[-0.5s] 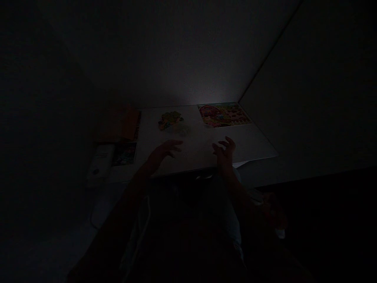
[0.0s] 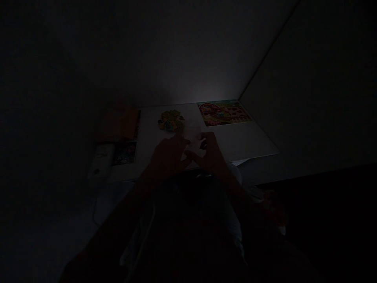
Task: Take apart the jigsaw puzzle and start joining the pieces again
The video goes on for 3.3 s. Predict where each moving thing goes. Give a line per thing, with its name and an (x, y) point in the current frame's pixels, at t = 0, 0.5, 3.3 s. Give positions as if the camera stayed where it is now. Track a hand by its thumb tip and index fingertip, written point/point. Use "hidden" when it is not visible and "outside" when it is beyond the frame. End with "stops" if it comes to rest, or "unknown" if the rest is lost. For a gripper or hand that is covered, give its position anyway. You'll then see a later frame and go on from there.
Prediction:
left hand: (188, 156)/(188, 144) (166, 143)/(174, 143) (201, 149)/(196, 139)
right hand: (185, 150)/(194, 139) (211, 141)/(209, 137) unknown

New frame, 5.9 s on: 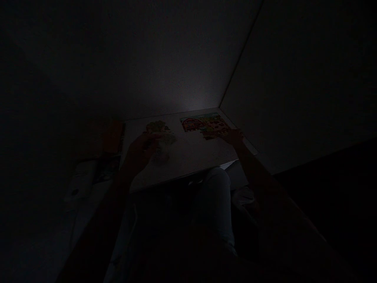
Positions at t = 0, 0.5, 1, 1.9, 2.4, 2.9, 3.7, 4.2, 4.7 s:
large jigsaw puzzle section: (214, 134) (214, 135) (214, 136) (213, 134) (211, 134) (209, 133) (181, 141) (178, 146) (176, 149)
left hand: (158, 142)/(159, 139) (157, 143)/(158, 140) (153, 142)/(154, 138) (153, 143)/(154, 138) (154, 143)/(155, 139) (155, 143)/(157, 138) (169, 138)/(168, 139) (162, 138)/(159, 136) (164, 139)/(163, 137)

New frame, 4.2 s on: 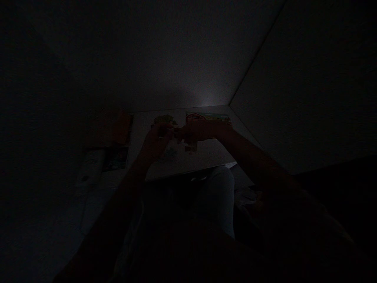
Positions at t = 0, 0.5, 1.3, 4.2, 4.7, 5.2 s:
clear plastic bag: (171, 147) (173, 147) (163, 141) (169, 137) stops
large jigsaw puzzle section: (187, 141) (184, 144) (169, 131) hidden hidden hidden
left hand: (172, 131)/(169, 129) (174, 132)/(172, 131) (154, 125)/(148, 125) (155, 136)/(155, 134) stops
right hand: (188, 140)/(178, 144) (181, 142)/(173, 144) (185, 132)/(182, 134) (214, 130)/(206, 127) unknown

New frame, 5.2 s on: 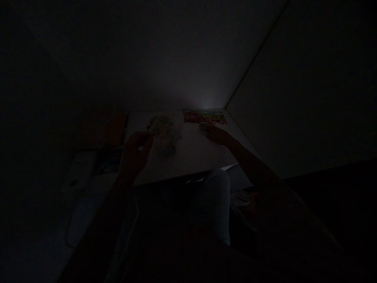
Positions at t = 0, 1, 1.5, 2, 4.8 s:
clear plastic bag: (166, 139) (167, 138) (166, 137) (175, 141) (170, 142)
colorful assembled jigsaw puzzle: (204, 117) (204, 117) (204, 117) (204, 117) (208, 133)
small jigsaw puzzle section: (206, 127) (179, 120) hidden hidden hidden
small cluster of jigsaw pieces: hidden hidden (210, 134) (204, 139) (201, 141)
left hand: (151, 138)/(152, 136) (156, 139)/(153, 133) (148, 138)/(144, 131) unknown
right hand: (206, 134)/(201, 128) (186, 130)/(179, 120) (209, 132)/(210, 128) (207, 150)/(208, 142) (224, 138)/(227, 130)

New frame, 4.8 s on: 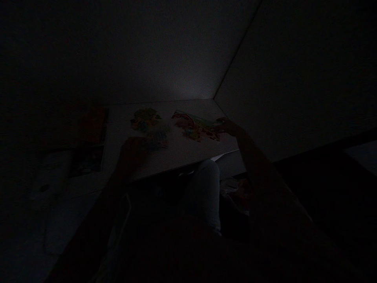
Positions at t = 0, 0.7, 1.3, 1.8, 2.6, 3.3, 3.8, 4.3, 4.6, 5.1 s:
clear plastic bag: (157, 137) (160, 137) (165, 136) stops
colorful assembled jigsaw puzzle: (196, 126) (194, 126) (194, 125) (193, 126) (192, 125) (191, 124) stops
right hand: (212, 129)/(215, 121) (191, 132)/(185, 126) (212, 138)/(216, 131) (211, 134)/(219, 131) unknown

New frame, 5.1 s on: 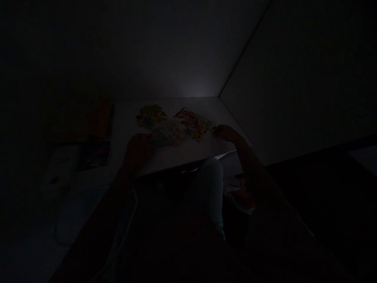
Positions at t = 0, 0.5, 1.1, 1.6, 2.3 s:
left hand: (152, 145)/(151, 137) (152, 145)/(152, 137) (146, 146)/(143, 141) stops
right hand: (210, 134)/(216, 134) (192, 128)/(193, 123) (200, 139)/(200, 133) (192, 135)/(190, 125) (203, 128)/(200, 121)

